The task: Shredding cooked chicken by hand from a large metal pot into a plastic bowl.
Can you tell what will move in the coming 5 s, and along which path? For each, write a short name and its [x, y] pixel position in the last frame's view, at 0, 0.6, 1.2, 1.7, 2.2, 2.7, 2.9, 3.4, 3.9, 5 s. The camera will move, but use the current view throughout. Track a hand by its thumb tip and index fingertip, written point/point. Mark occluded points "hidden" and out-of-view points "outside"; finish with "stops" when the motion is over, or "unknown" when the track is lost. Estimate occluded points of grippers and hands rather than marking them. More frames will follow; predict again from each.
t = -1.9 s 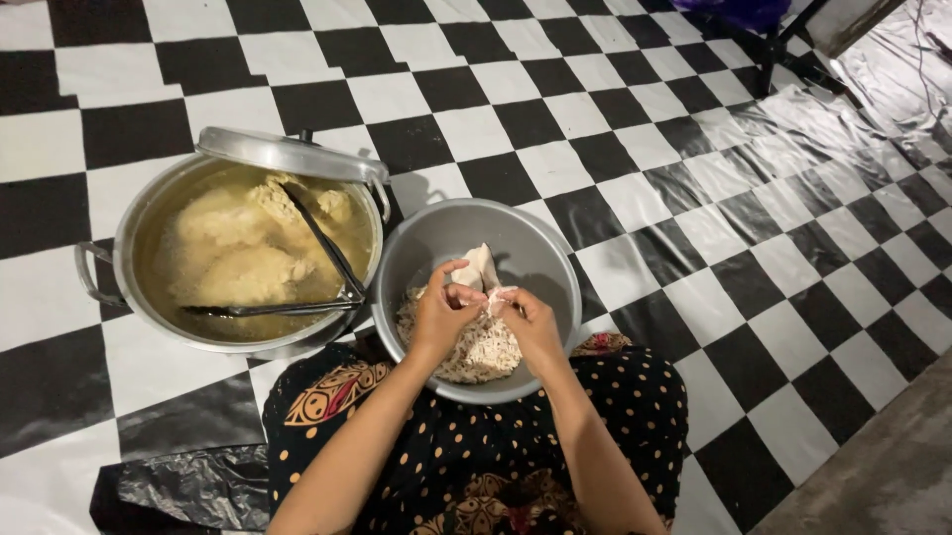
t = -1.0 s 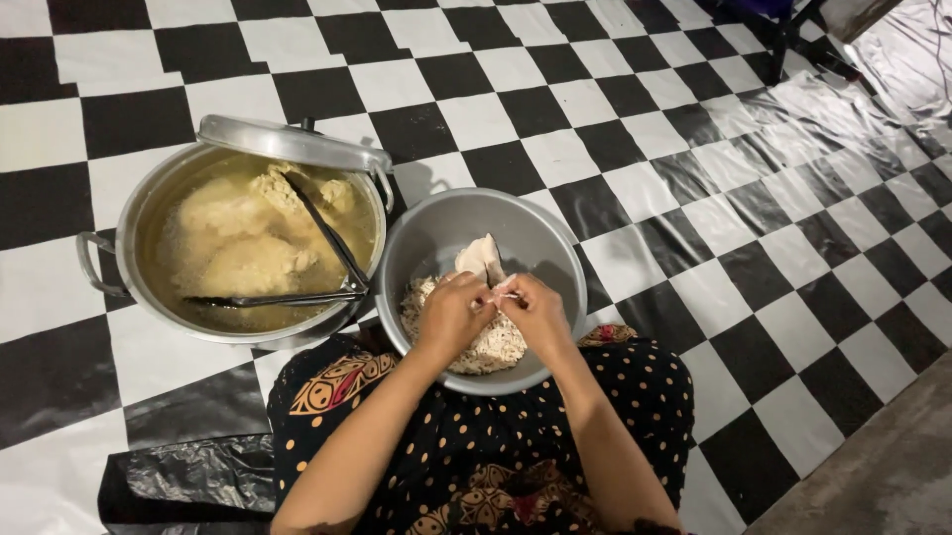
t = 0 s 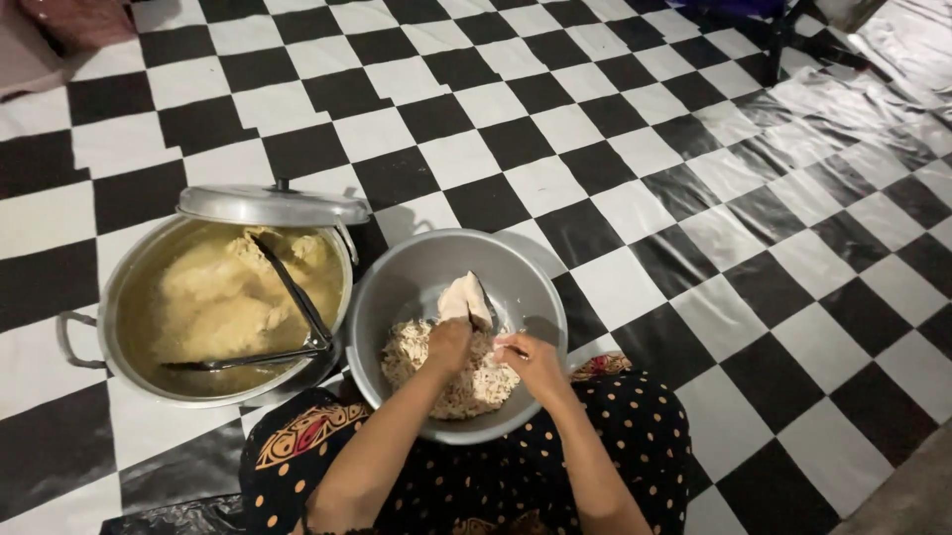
small piece of cooked chicken: [498, 349] [490, 332] [456, 348] [428, 375] [435, 362] [444, 370] [463, 354] [454, 373] [458, 363] [449, 371]
left hand: [462, 335]/[462, 338] [480, 349]/[483, 334] [446, 370]/[445, 358] [423, 367]/[426, 355] [431, 371]/[430, 358] [438, 380]/[437, 370] [415, 370]/[415, 359] [436, 375]/[424, 357] [435, 384]/[424, 354] [434, 387]/[426, 361]
right hand: [501, 354]/[496, 348] [496, 343]/[499, 326] [467, 366]/[453, 339] [432, 429]/[440, 418] [439, 372]/[436, 363] [442, 383]/[448, 367] [464, 369]/[465, 351] [457, 384]/[461, 378] [479, 370]/[465, 363] [468, 380]/[459, 371]

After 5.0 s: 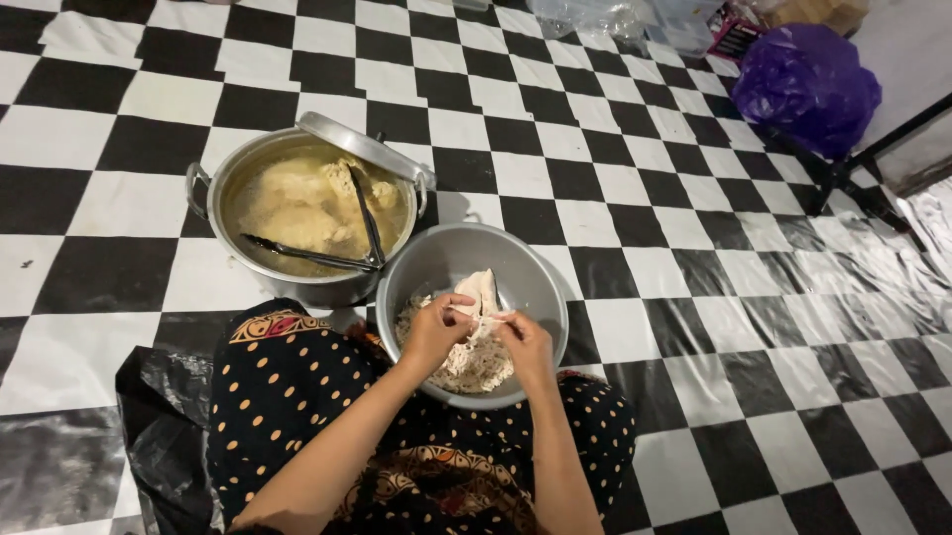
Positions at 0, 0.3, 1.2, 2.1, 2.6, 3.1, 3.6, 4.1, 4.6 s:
small piece of cooked chicken: [488, 320] [500, 320] [495, 313] [504, 308] [491, 324] [505, 321] [487, 320] [495, 319] [500, 323]
left hand: [472, 326]/[472, 305] [478, 330]/[482, 310] [476, 324]/[475, 290] [494, 313]/[490, 268] [483, 327]/[476, 335] [498, 314]/[496, 316] [475, 321]/[477, 314] [482, 322]/[480, 314] [485, 331]/[481, 326]
right hand: [500, 332]/[495, 323] [507, 325]/[501, 319] [508, 324]/[500, 320] [498, 315]/[503, 307] [527, 341]/[523, 336] [510, 328]/[514, 316] [489, 323]/[491, 314] [484, 316]/[489, 314] [493, 327]/[496, 310]

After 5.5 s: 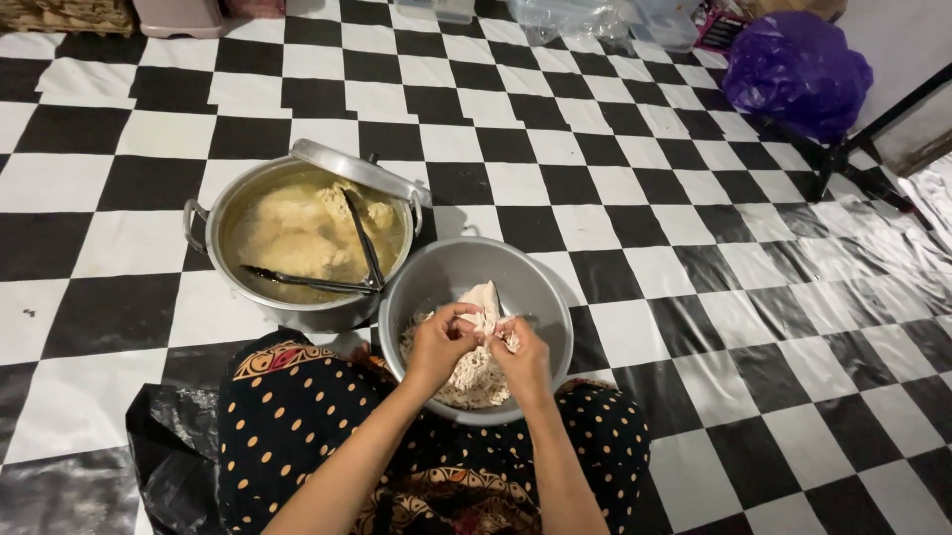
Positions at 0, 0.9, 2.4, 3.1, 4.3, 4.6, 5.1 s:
left hand: [484, 338]/[476, 312] [489, 350]/[488, 341] [477, 321]/[473, 315] [486, 333]/[483, 328] [483, 331]/[481, 320] [487, 339]/[485, 318] [486, 337]/[486, 330]
right hand: [491, 343]/[495, 335] [519, 317]/[526, 318] [514, 329]/[510, 318] [494, 336]/[498, 327] [505, 335]/[504, 325] [509, 337]/[506, 326] [513, 336]/[509, 327]

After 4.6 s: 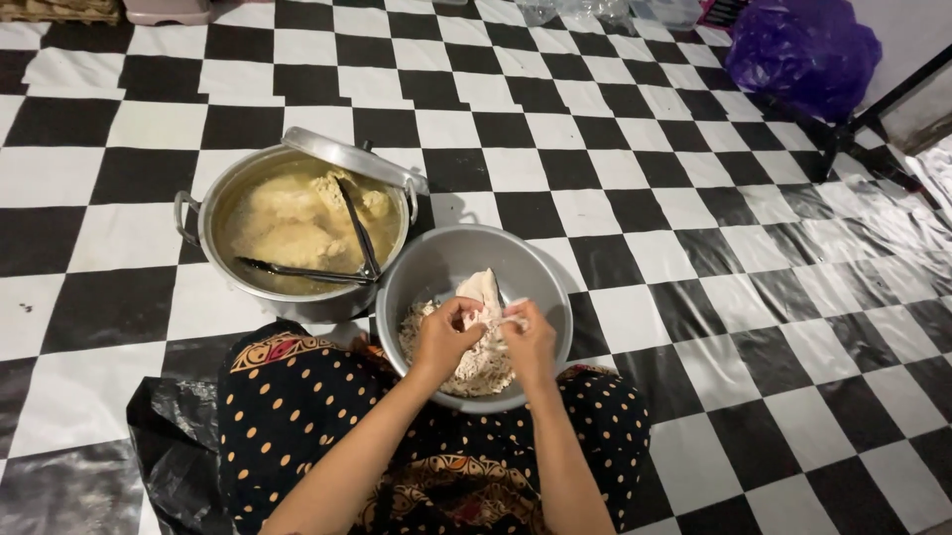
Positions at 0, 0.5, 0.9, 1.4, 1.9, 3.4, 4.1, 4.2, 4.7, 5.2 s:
small piece of cooked chicken: [497, 318] [491, 316] [496, 319] [479, 322] [478, 323] [491, 320] [475, 319] [476, 316] [483, 326] [484, 328]
left hand: [481, 330]/[479, 309] [480, 328]/[480, 321] [477, 329]/[477, 312] [475, 325]/[469, 307] [477, 324]/[469, 306] [479, 329]/[476, 314] [474, 337]/[475, 303] [470, 336]/[474, 292] [483, 337]/[478, 331] [486, 341]/[482, 319]
right hand: [504, 327]/[501, 316] [507, 326]/[503, 318] [513, 329]/[507, 320] [486, 331]/[488, 319] [483, 334]/[483, 320] [494, 333]/[495, 321] [506, 329]/[509, 323] [492, 337]/[498, 333] stops

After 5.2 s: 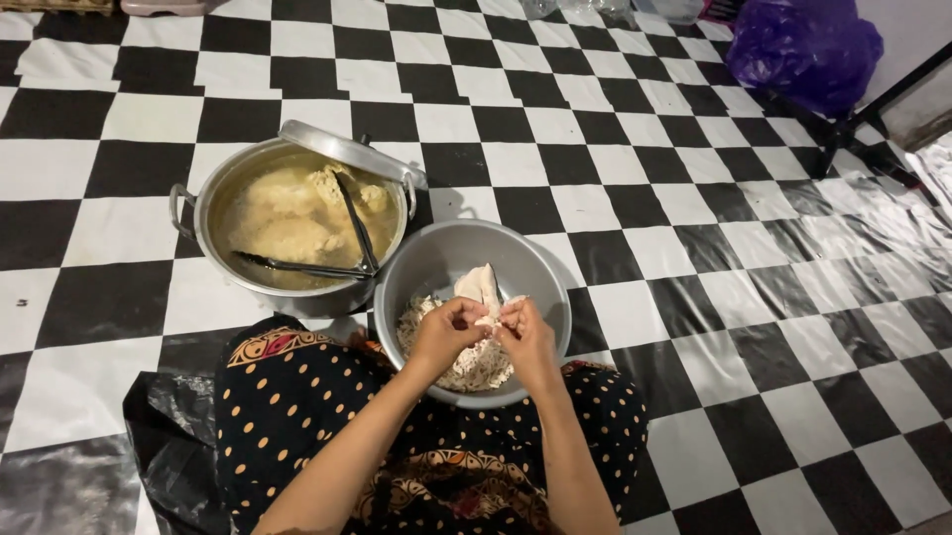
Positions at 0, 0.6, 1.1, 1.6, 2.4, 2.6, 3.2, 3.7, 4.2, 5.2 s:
small piece of cooked chicken: [488, 321] [492, 322] [499, 314] [494, 320] [491, 320] [490, 318] [494, 313] [502, 286] [506, 330] [463, 303]
left hand: [489, 334]/[485, 311] [485, 333]/[487, 311] [484, 324]/[484, 311] [480, 325]/[480, 317] [480, 330]/[479, 314] [476, 326]/[476, 311] [482, 328]/[480, 300] [480, 286]/[485, 278] [478, 313]/[477, 311] [462, 303]/[461, 307]
right hand: [498, 332]/[504, 316] [511, 328]/[510, 319] [514, 323]/[506, 316] [512, 327]/[504, 322] [498, 325]/[499, 319] [490, 330]/[493, 325] [504, 322]/[499, 317] [500, 298]/[505, 293] [504, 342]/[502, 341] [511, 338]/[509, 337]

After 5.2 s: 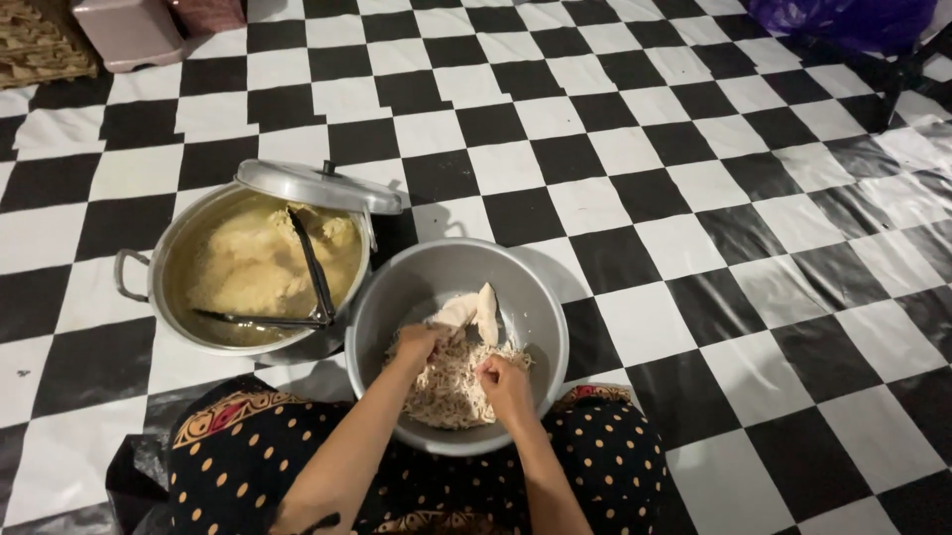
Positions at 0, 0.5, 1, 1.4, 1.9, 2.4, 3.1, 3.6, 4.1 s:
small piece of cooked chicken: [440, 334] [466, 357] [455, 364] [422, 352] [426, 336] [428, 337] [441, 343] [440, 351] [437, 353]
left hand: [439, 335]/[439, 339] [454, 365]/[459, 351] [451, 381]/[452, 366] [416, 366]/[415, 358] [422, 338]/[426, 330] [438, 344]/[434, 337] [432, 355]/[439, 353] [436, 358]/[440, 361] [431, 366]/[440, 351]
right hand: [483, 378]/[480, 377] [474, 362]/[476, 359] [456, 374]/[466, 370] [467, 360]/[464, 360] [322, 256]/[317, 245] [438, 344]/[439, 330] [461, 345]/[453, 341] [450, 356]/[450, 351] [447, 363]/[448, 355]

